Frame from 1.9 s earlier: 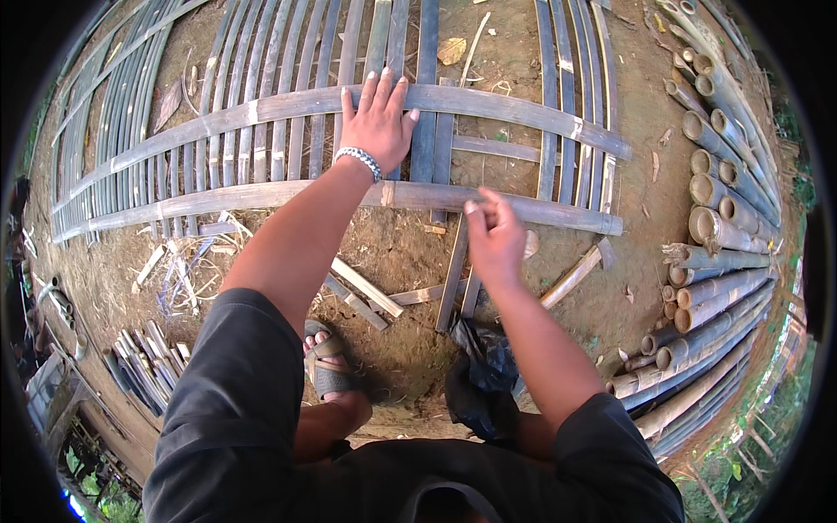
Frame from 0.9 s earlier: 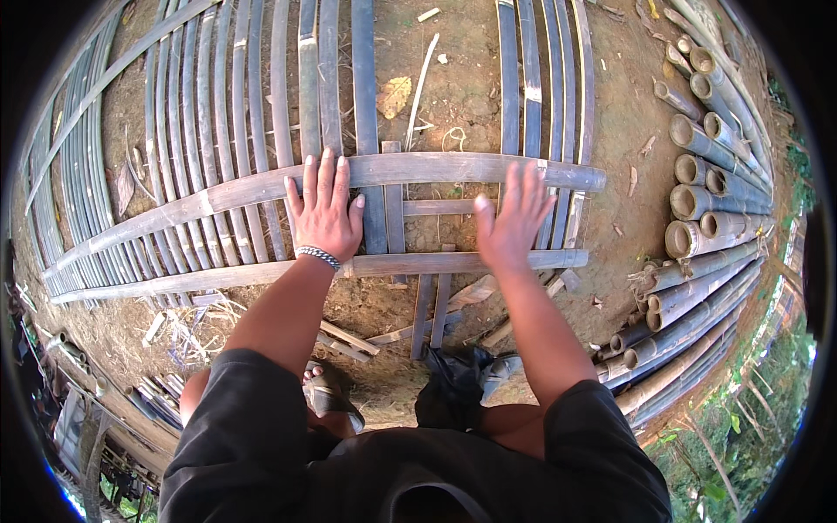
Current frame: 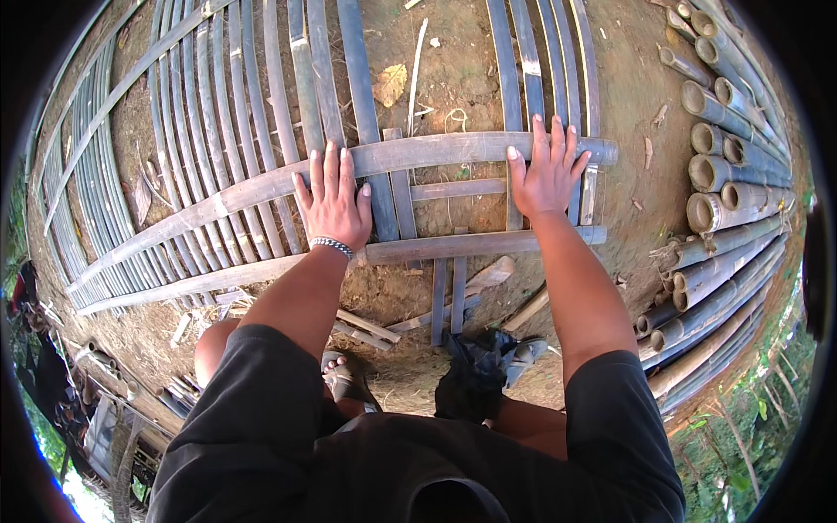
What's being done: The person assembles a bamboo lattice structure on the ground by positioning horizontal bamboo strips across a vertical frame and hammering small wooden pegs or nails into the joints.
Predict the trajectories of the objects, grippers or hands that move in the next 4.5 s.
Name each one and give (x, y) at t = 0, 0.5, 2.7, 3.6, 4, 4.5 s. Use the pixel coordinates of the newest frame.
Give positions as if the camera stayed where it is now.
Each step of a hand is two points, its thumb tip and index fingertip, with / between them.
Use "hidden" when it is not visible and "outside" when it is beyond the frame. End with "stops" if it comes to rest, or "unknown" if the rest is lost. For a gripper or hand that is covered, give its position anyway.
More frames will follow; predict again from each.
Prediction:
right hand: (511, 149)/(538, 117) (510, 141)/(536, 109) (438, 203)/(448, 177) (450, 186)/(450, 168) (451, 186)/(450, 164) (449, 191)/(449, 171)

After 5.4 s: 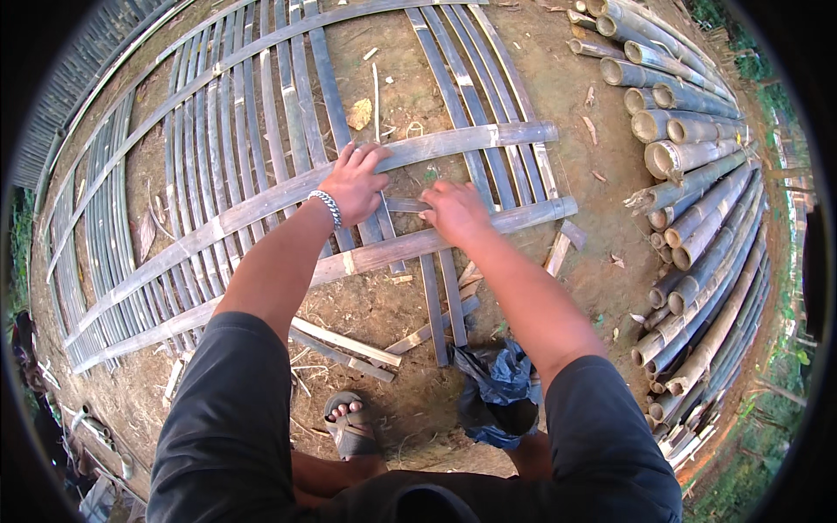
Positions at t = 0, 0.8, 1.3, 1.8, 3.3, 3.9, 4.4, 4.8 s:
left hand: (372, 196)/(379, 186) (366, 170)/(369, 140) (328, 143)/(301, 128) (336, 152)/(318, 133) (340, 148)/(324, 136) stops
right hand: (424, 217)/(424, 202) (427, 217)/(428, 187) (425, 215)/(439, 185) (401, 224)/(409, 197) (385, 234)/(390, 204) stops

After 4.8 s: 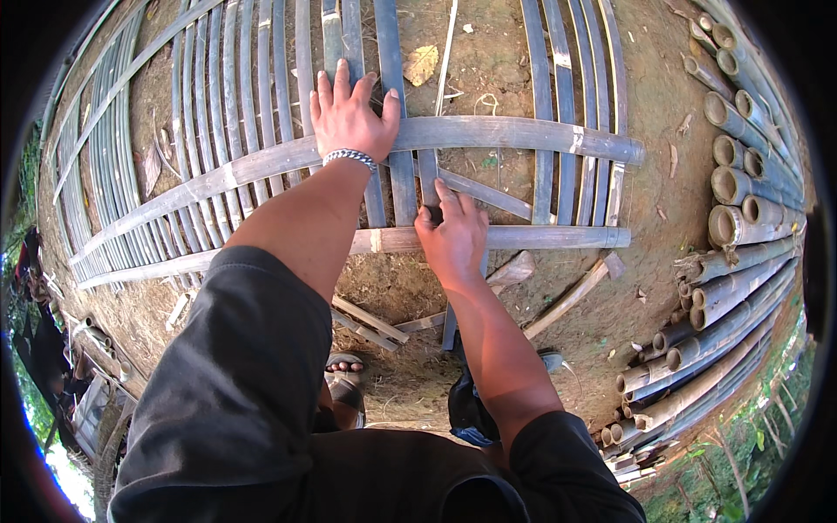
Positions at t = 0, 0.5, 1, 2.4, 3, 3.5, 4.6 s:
right hand: (426, 212)/(439, 182) (429, 212)/(442, 182) (430, 212)/(443, 181) (486, 205)/(518, 182) (540, 191)/(565, 179) (541, 190)/(563, 178) (484, 399)/(486, 396)

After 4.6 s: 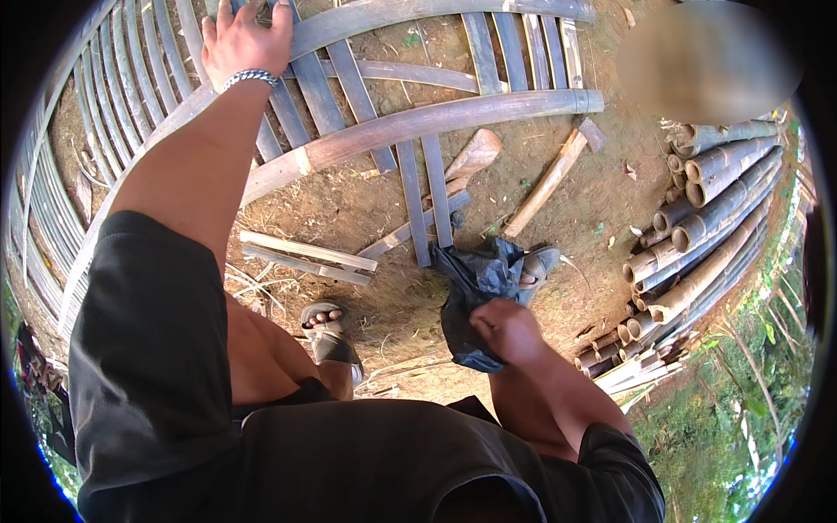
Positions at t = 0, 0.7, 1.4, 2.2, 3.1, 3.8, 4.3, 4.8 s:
hatchet with wooden handle: (552, 178) (552, 178) (552, 178) (552, 178) (554, 160) (561, 167) (560, 176) (588, 185)
small metal nail: hidden hidden hidden (476, 171) (325, 17) (335, 26) (341, 36) (345, 30)
left hand: (278, 6)/(257, 3) (277, 4)/outside (293, 2)/outside (420, 219)/(432, 186) (330, 21)/(318, 22) (337, 27)/(329, 27) (338, 38)/(327, 43) (340, 34)/(330, 39)
right hand: (483, 316)/(485, 312) (484, 281)/(490, 275) (500, 301)/(499, 291) (456, 193)/(472, 162) (527, 176)/(558, 168) (532, 189)/(566, 179) (530, 200)/(562, 187) (554, 193)/(567, 189)

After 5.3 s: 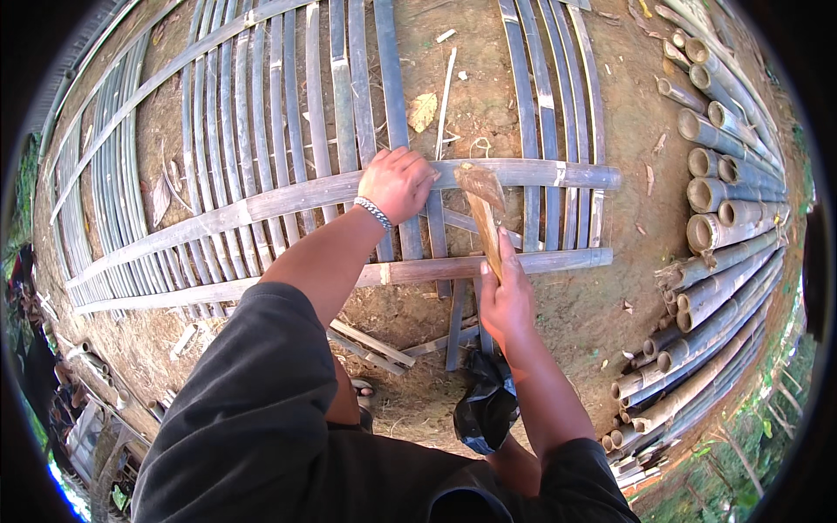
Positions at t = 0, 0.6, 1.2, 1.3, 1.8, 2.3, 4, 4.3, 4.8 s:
hatchet with wooden handle: (487, 228) (473, 212) (464, 212) (474, 214) (473, 214) (458, 215) (491, 215) (474, 202) (448, 180)
left hand: (429, 176)/(422, 177) (428, 177)/(421, 177) (428, 175)/(419, 177) (428, 176)/(419, 178) (417, 171)/(419, 163) (402, 153)/(408, 122) (410, 151)/(417, 129) (421, 160)/(434, 143) (425, 162)/(427, 151)
right hand: (488, 265)/(504, 226) (479, 251)/(489, 206) (474, 251)/(482, 206) (475, 252)/(488, 207) (475, 252)/(493, 211) (469, 253)/(483, 211) (484, 248)/(503, 212) (437, 232)/(472, 215) (429, 223)/(463, 195)

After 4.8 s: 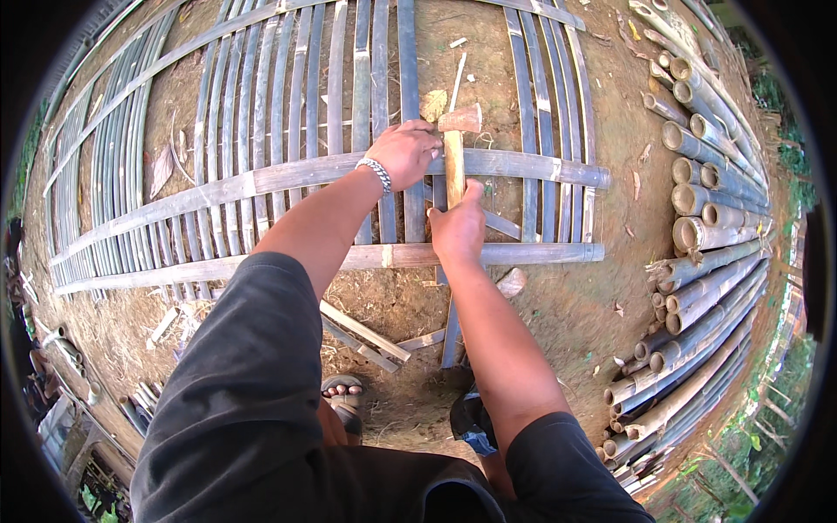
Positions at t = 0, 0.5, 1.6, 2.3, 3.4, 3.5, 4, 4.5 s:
hatchet with wooden handle: (455, 167) (457, 164) (458, 170) (482, 185) (493, 193) stops
left hand: (431, 154)/(434, 145) (434, 168)/(431, 140) (437, 191)/(428, 140) (439, 192)/(428, 138) (443, 218)/(429, 139) stops
right hand: (432, 212)/(466, 187) (435, 209)/(471, 188) (431, 209)/(468, 195) (484, 225)/(498, 193) (457, 230)/(504, 202) stops

